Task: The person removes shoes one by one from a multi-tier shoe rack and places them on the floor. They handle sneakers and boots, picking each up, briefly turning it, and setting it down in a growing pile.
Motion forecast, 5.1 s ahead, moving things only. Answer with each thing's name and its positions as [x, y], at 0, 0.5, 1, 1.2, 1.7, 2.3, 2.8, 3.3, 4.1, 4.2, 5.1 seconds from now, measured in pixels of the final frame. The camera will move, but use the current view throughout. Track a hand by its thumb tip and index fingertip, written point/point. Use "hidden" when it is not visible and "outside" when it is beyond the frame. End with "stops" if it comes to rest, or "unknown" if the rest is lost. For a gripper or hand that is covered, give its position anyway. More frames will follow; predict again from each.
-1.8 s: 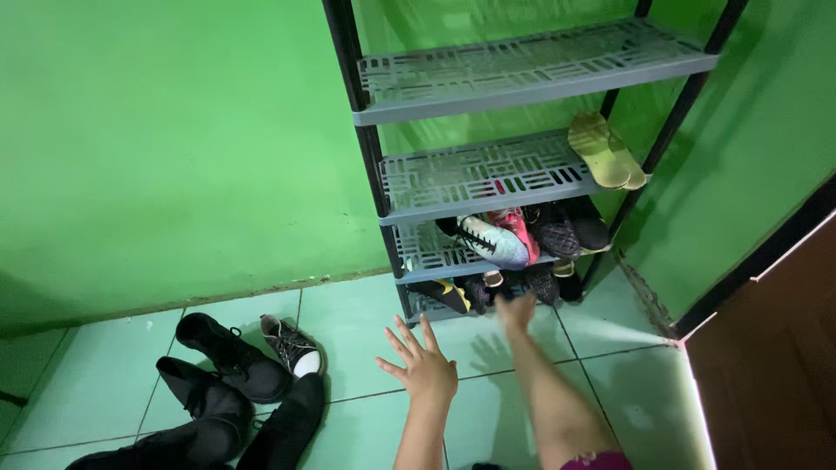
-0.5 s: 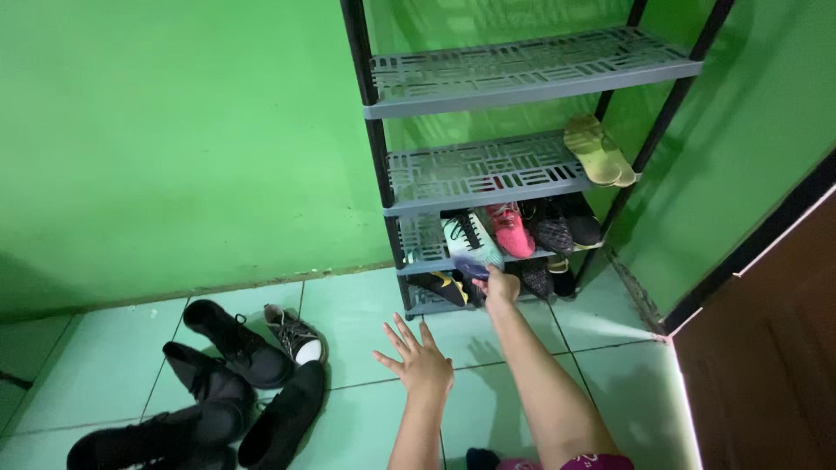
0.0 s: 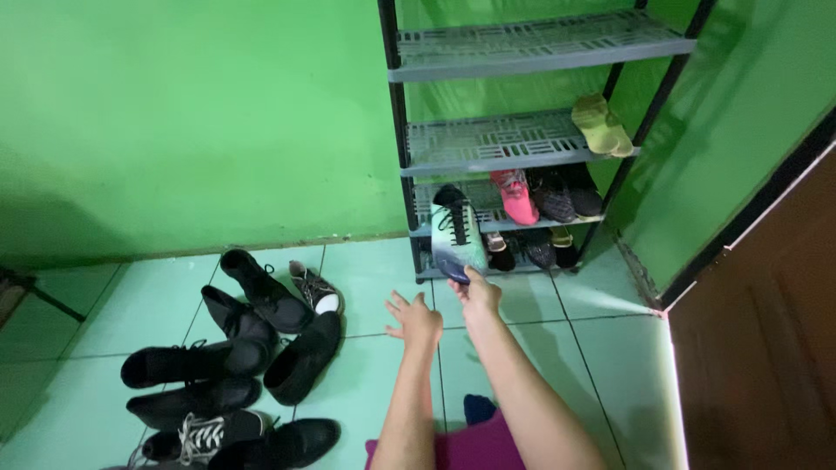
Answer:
mint and purple soccer shoe with black laces: [456, 235] [419, 241] [400, 245] [401, 247] [414, 246] [416, 235] [305, 314] outside outside outside outside
left hand: [431, 312]/[416, 297] [421, 277]/[409, 274] [410, 277]/[396, 271] [410, 279]/[396, 272] [420, 280]/[404, 273] [437, 288]/[426, 284] [336, 353]/[327, 349] outside outside outside [331, 382]/[293, 382]
right hand: [467, 267]/[463, 275] [445, 288]/[440, 296] [436, 281]/[431, 289] [440, 277]/[432, 283] [443, 278]/[435, 282] [448, 273]/[444, 276] [431, 279]/[443, 295] [430, 290]/[444, 274] [432, 304]/[446, 277] [432, 303]/[445, 277] [433, 297]/[452, 273]

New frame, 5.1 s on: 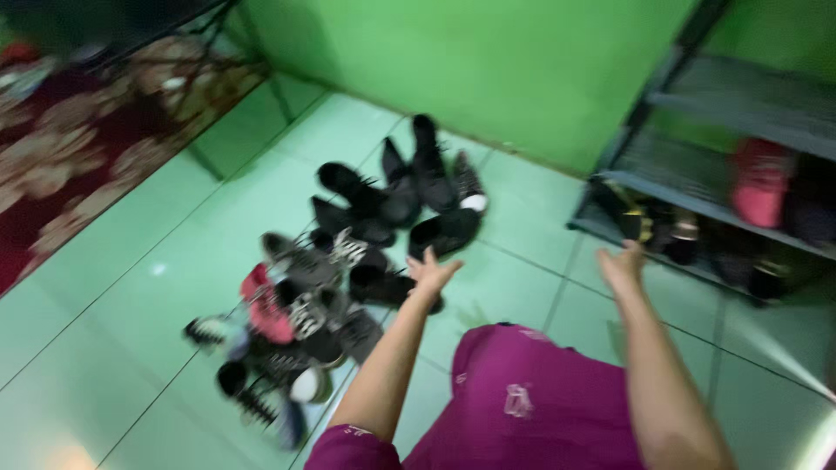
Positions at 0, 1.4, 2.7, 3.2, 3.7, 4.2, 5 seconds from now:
pink sneaker with gray laces: [760, 181] [760, 181] [760, 181] [760, 181] [764, 190] [731, 177] [697, 177]
left hand: [462, 265]/[427, 247] [583, 250]/[564, 215] [603, 244]/[598, 196] [609, 239]/[607, 190] [605, 234]/[611, 187] [607, 236]/[615, 190] [617, 235]/[604, 211]
right hand: [597, 246]/[629, 235] [616, 257]/[647, 254] [606, 254]/[634, 255] [709, 249]/[712, 256] [752, 224]/[742, 231] [702, 208]/[698, 212] [681, 233]/[679, 240]

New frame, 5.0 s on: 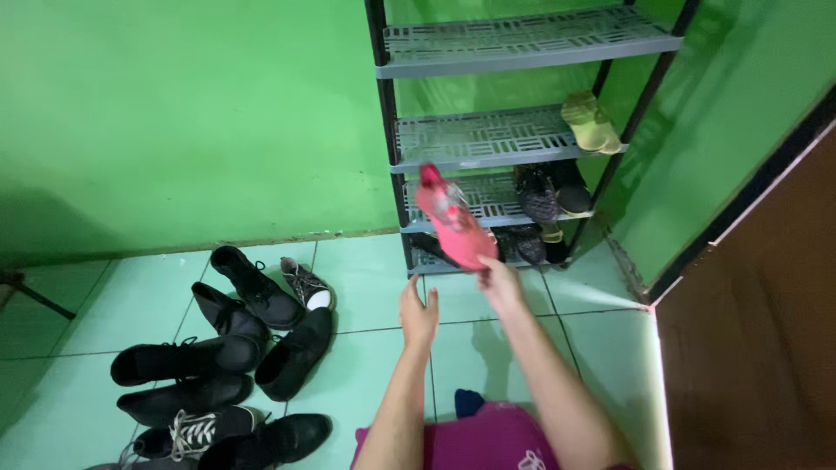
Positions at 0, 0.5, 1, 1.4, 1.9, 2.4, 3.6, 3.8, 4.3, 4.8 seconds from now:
pink sneaker with gray laces: [453, 222] [420, 254] [402, 242] [395, 244] [398, 245] [411, 236] [362, 241] [287, 273] outside outside
left hand: [433, 291]/[414, 275] [418, 280]/[426, 288] [412, 276]/[411, 273] [409, 280]/[406, 273] [408, 282]/[405, 275] [423, 283]/[407, 275] [393, 281]/[368, 267] [333, 306]/[303, 296] outside outside
right hand: [482, 258]/[484, 264] [443, 290]/[446, 299] [436, 283]/[431, 294] [439, 275]/[433, 289] [433, 276]/[426, 286] [440, 273]/[436, 276] [432, 279]/[435, 280] [416, 287]/[427, 286] [409, 307]/[416, 293] [428, 303]/[434, 292]

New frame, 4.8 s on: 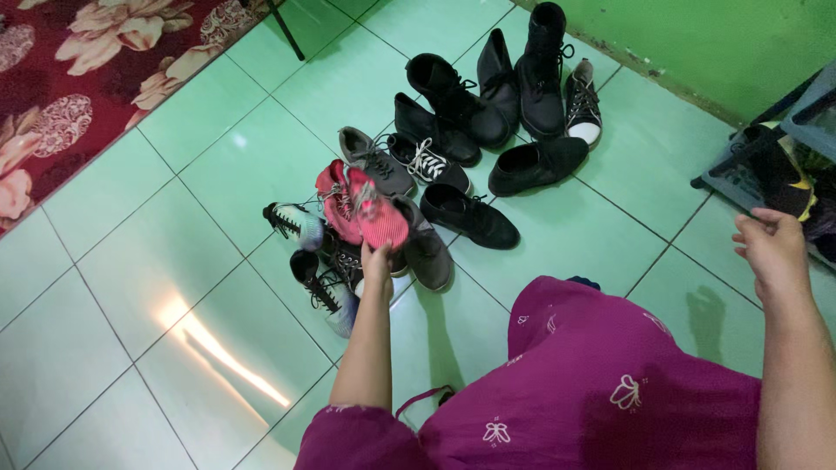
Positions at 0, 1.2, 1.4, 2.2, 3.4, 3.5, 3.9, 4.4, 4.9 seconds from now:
pink sneaker with gray laces: [371, 209] [517, 143] stops
left hand: [389, 240]/[377, 229] [533, 225]/[491, 183] [617, 208]/[575, 155] [798, 238]/[803, 167] [796, 257]/outside [802, 259]/outside [805, 271]/outside [762, 251]/[788, 193] [729, 176]/[733, 175]
right hand: [740, 219]/[755, 213] [780, 224]/[785, 219] [793, 221]/[797, 218] [831, 243]/outside outside outside outside outside/[831, 289] [777, 207]/[761, 206]

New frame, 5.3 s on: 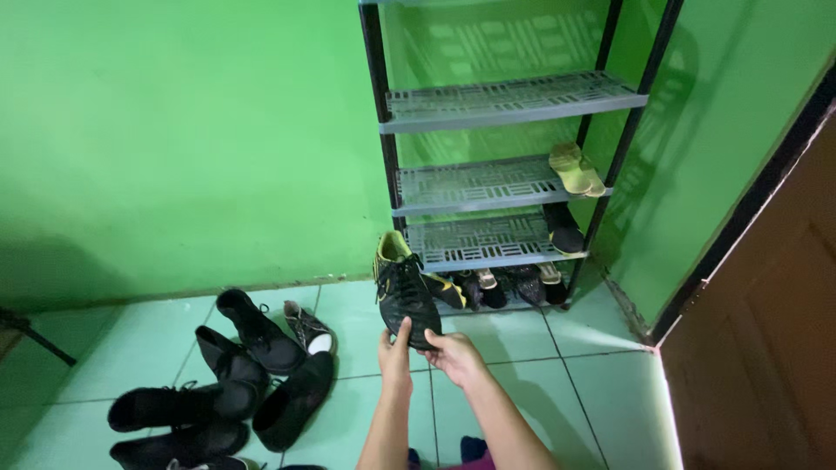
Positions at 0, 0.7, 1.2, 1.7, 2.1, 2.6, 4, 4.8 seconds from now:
black soccer shoe with lime lining: [406, 291] [407, 286] [410, 286] [417, 286] [391, 297] [258, 420] [258, 435] [258, 435]
left hand: [406, 321]/[398, 322] [411, 319]/[404, 316] [412, 317]/[407, 314] [432, 329]/[430, 328] [407, 330]/[410, 325] [282, 460]/[282, 455] [353, 405]/[296, 389] [468, 328]/[434, 310]
right hand: [428, 331]/[425, 339] [433, 313]/[426, 315] [435, 313]/[427, 315] [440, 312]/[433, 316] [449, 311]/[439, 322] [481, 326]/[478, 327] [483, 325]/[482, 325] [486, 323]/[484, 323]

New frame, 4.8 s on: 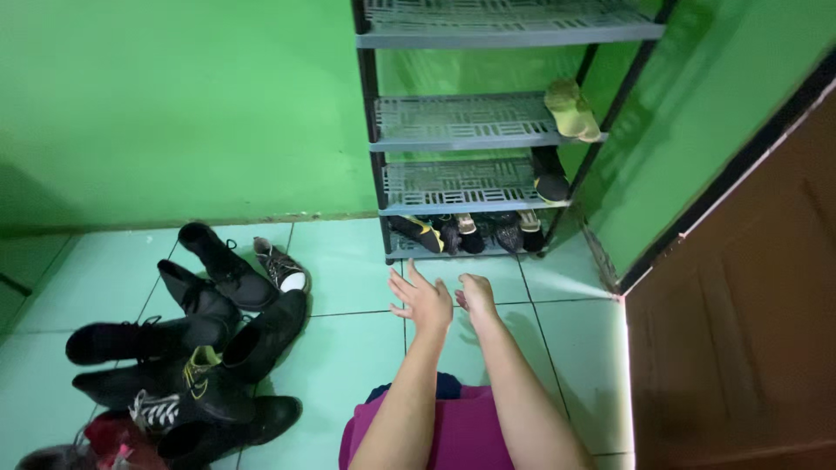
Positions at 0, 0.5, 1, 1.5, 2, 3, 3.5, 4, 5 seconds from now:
black shoe with yellow accents: [550, 176] [550, 176] [550, 176] [550, 176] [562, 167] [538, 174] [507, 215] [430, 216] [383, 246]
left hand: [443, 283]/[408, 264] [444, 285]/[410, 261] [442, 285]/[412, 258] [455, 281]/[427, 248] [449, 268]/[424, 233] [451, 280]/[429, 242] [442, 300]/[409, 271] [413, 280]/[412, 266] [399, 281]/[382, 265]
right hand: [462, 277]/[460, 277] [454, 274]/[453, 275] [460, 273]/[459, 274] [549, 203]/[552, 210] [567, 193]/[570, 202] [540, 199]/[534, 200] [517, 253]/[511, 249] [448, 242]/[438, 241] [430, 273]/[422, 279]

